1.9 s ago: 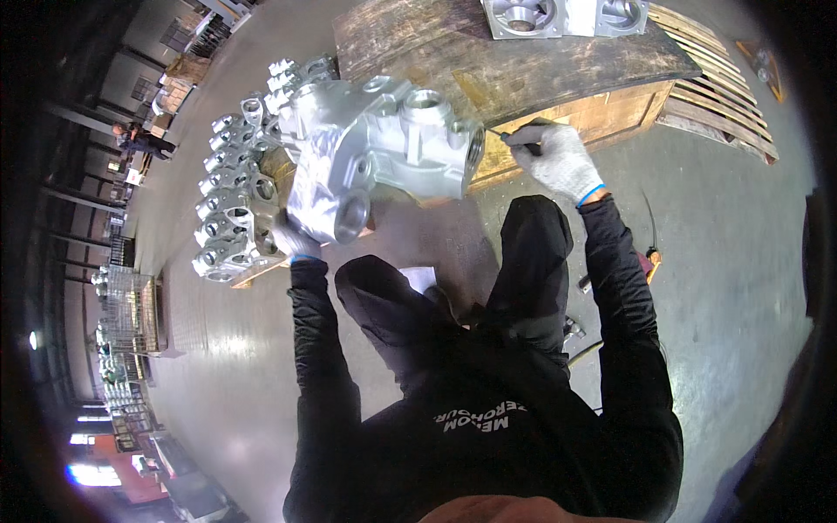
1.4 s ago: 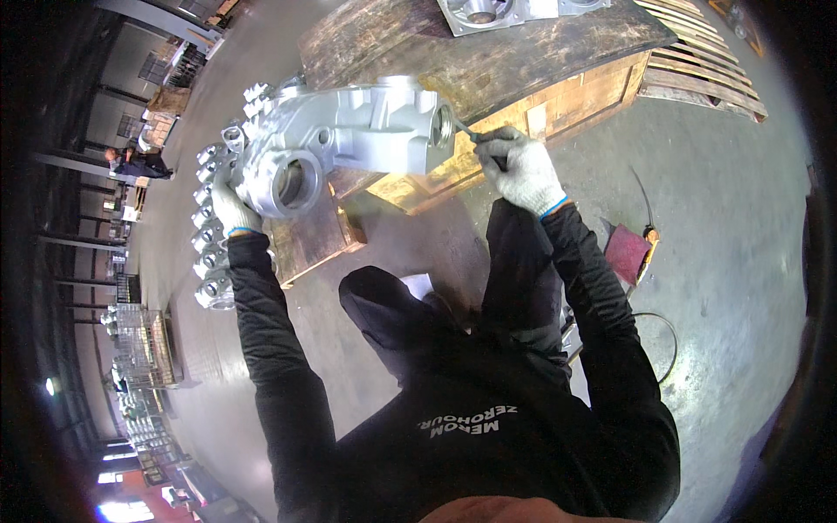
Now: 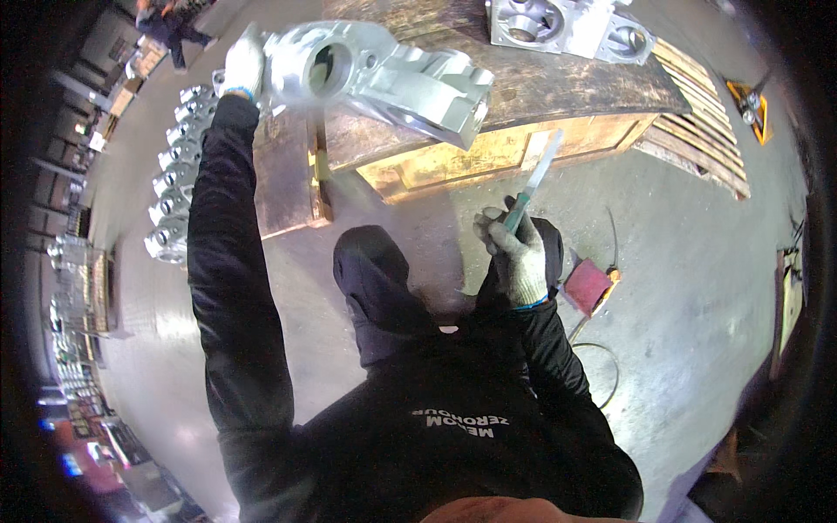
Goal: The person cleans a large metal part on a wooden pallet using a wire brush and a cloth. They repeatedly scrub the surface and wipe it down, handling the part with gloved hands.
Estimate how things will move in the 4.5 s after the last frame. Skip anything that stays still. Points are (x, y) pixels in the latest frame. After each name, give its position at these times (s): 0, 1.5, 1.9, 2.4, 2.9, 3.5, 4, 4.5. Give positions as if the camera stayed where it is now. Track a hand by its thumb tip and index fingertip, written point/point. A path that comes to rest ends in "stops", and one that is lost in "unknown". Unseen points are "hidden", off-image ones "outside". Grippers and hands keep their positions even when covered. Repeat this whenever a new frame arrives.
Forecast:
large silver metal casting: (373, 78) (409, 61) (412, 66) (424, 122) (403, 84) (391, 74) (403, 77) (410, 89)
hand file with green handle: (531, 186) (539, 61) (539, 52) (594, 112) (550, 50) (517, 1) outside (609, 45)
left hand: (250, 33)/(257, 27) (300, 82)/(306, 81) (308, 110)/(309, 112) (295, 179)/(299, 172) (279, 121)/(266, 126) (292, 60)/(286, 66) (358, 100)/(346, 117) (336, 102)/(327, 115)
right hand: (496, 225)/(506, 199) (517, 56)/(528, 56) (518, 44)/(519, 50) (549, 119)/(558, 124) (517, 40)/(534, 44) (494, 23)/(512, 30) (491, 20)/(509, 23) (586, 67)/(588, 68)

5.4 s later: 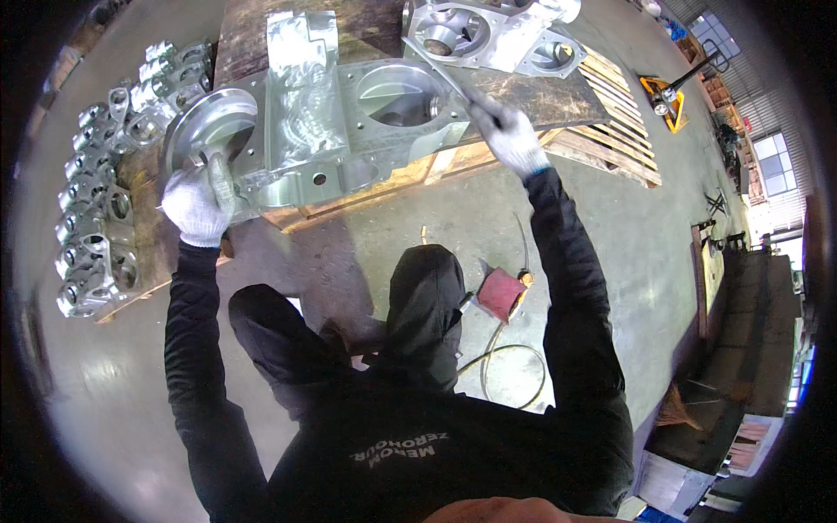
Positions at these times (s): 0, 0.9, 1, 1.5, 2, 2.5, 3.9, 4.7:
large silver metal casting: (311, 131) (310, 128) (311, 128) (298, 129) (296, 131) (296, 130) (286, 134) (272, 137)
hand file with green handle: (451, 81) (448, 63) (447, 63) (456, 64) (404, 55) (371, 69) (313, 65) (221, 79)
left hand: (218, 155)/(222, 153) (225, 152)/(221, 166) (225, 153)/(221, 166) (229, 150)/(225, 171) (233, 149)/(229, 167) (235, 146)/(232, 166) (240, 148)/(238, 169) (237, 151)/(239, 171)
right hand: (474, 114)/(468, 97) (471, 95)/(467, 83) (470, 90)/(469, 76) (462, 73)/(460, 70) (413, 72)/(423, 60) (391, 86)/(409, 81) (319, 74)/(316, 60) (231, 93)/(240, 79)

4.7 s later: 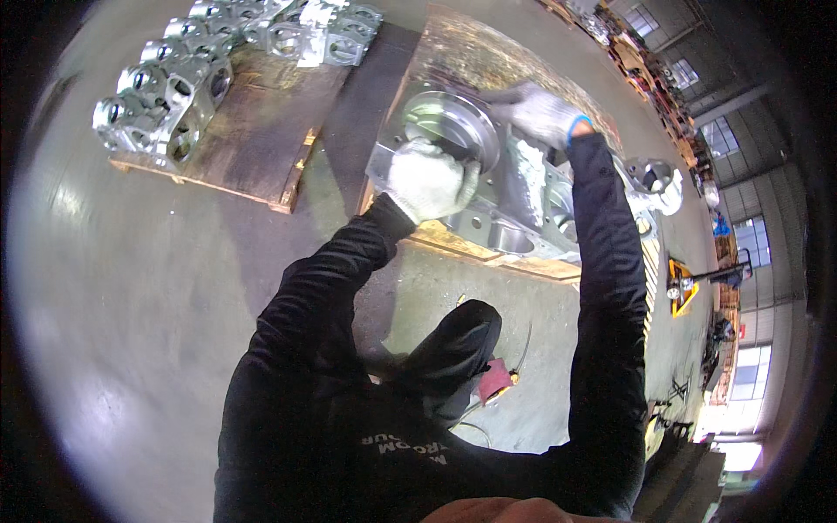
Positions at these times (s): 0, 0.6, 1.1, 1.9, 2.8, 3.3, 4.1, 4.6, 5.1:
large silver metal casting: (504, 180) (502, 177) (489, 174) (491, 184) (487, 204) (499, 192) (486, 186) (517, 177) (517, 177)
hand file with green handle: (473, 93) (450, 87) (416, 81) (408, 83) (382, 131) (408, 121) (387, 100) (402, 107) (391, 91)
left hand: (471, 165)/(449, 176) (472, 165)/(448, 174) (474, 166)/(451, 174) (472, 167)/(450, 175) (484, 185)/(462, 175) (479, 173)/(476, 154) (494, 166)/(491, 141) (376, 173)/(387, 151) (367, 100)/(375, 64)
right hand: (482, 114)/(479, 105) (460, 100)/(458, 90) (440, 101)/(430, 87) (433, 101)/(420, 92) (431, 143)/(406, 126) (443, 148)/(427, 124) (418, 134)/(414, 118) (423, 140)/(415, 116) (403, 129)/(403, 116)

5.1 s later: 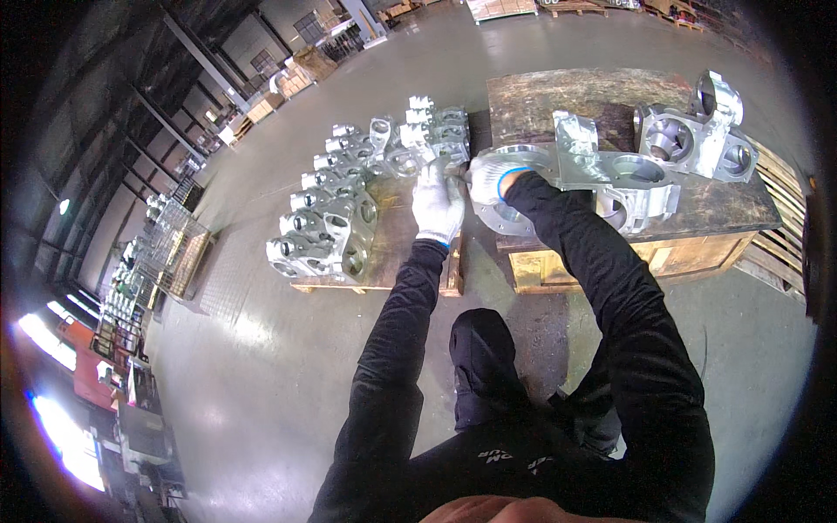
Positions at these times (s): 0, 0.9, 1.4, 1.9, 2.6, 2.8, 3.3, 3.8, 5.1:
hand file with green handle: (460, 171) (470, 210) hidden hidden (677, 216) (679, 203) (664, 178) (653, 190) (623, 189)
left hand: (449, 184)/(440, 161) (472, 186)/(457, 182) (509, 187)/(507, 174) (508, 186)/(503, 173) (498, 185)/(498, 172) (503, 184)/(499, 173) (503, 182)/(493, 176) (511, 180)/(500, 174) (528, 179)/(514, 174)
right hand: (479, 191)/(480, 183) (483, 225)/(484, 239) (478, 220)/(470, 227) (475, 216)/(474, 227) (674, 261)/(683, 237) (677, 233)/(681, 215) (669, 211)/(671, 212) (655, 210)/(656, 193) (627, 213)/(631, 198)

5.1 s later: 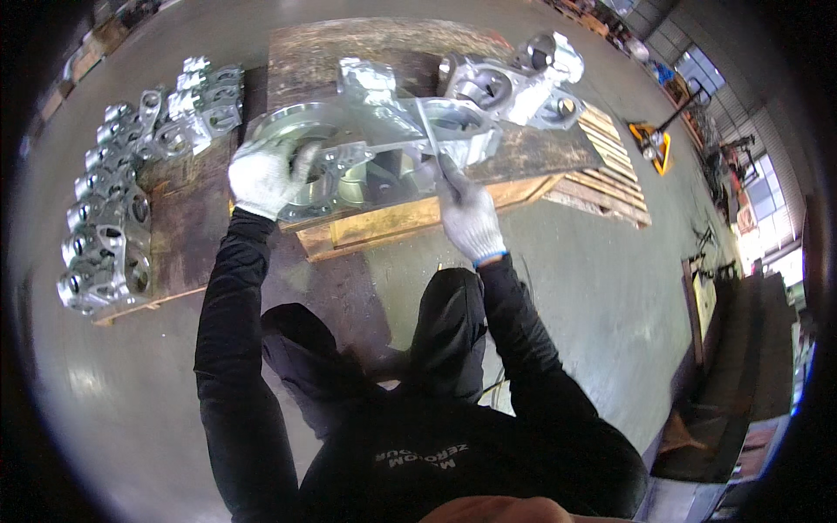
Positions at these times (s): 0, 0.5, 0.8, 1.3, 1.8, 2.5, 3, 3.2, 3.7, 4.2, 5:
hand file with green handle: (433, 144) (422, 129) (402, 126) (374, 148) (368, 133) (367, 180) (385, 197) (375, 188) (394, 218) (374, 254) (262, 224)
right hand: (438, 171)/(441, 153) (435, 177)/(438, 152) (420, 174)/(418, 147) (380, 174)/(380, 150) (392, 193)/(387, 162) (379, 238)/(382, 209) (404, 254)/(402, 224) (394, 244)/(390, 214) (406, 274)/(402, 247) (392, 286)/(383, 260) (268, 215)/(271, 229)

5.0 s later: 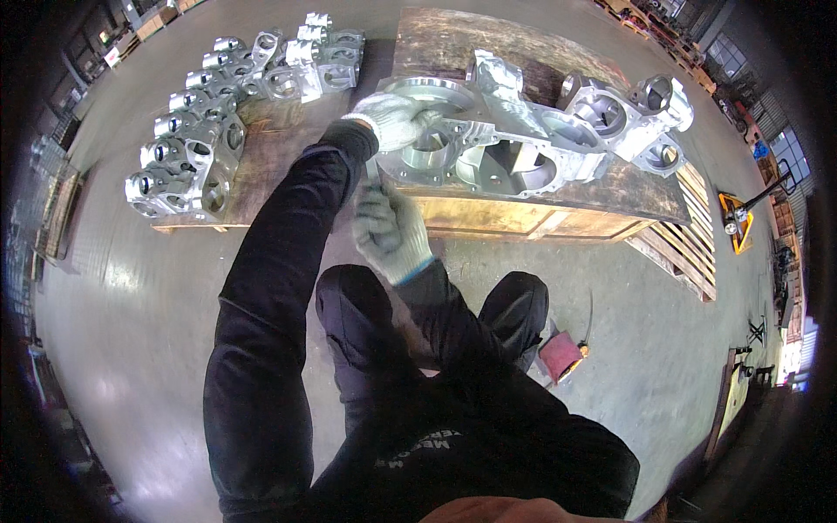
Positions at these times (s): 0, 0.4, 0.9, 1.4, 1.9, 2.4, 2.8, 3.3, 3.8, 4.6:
large silver metal casting: (494, 133) (499, 134) (498, 139) (496, 134) (508, 142) (509, 141) (511, 138) (510, 139) (531, 153) (503, 144)
hand file with green handle: (373, 173) (370, 168) (510, 166) (607, 176) (612, 181) (583, 173) (580, 160) (592, 151) (557, 146) (579, 135)
left hand: (434, 116)/(423, 115) (428, 118)/(417, 113) (431, 114)/(413, 108) (451, 108)/(428, 112) (449, 137)/(439, 135) (452, 137)/(440, 137) (448, 139)/(438, 134) (449, 138)/(441, 132) (535, 97)/(550, 96) (542, 114)/(536, 105)
right hand: (381, 167)/(381, 179) (378, 163)/(378, 175) (491, 289)/(487, 273) (604, 203)/(610, 185) (610, 197)/(609, 198) (584, 174)/(573, 171) (590, 170)/(581, 171) (610, 164)/(601, 163) (575, 172)/(560, 151) (585, 138)/(580, 144)

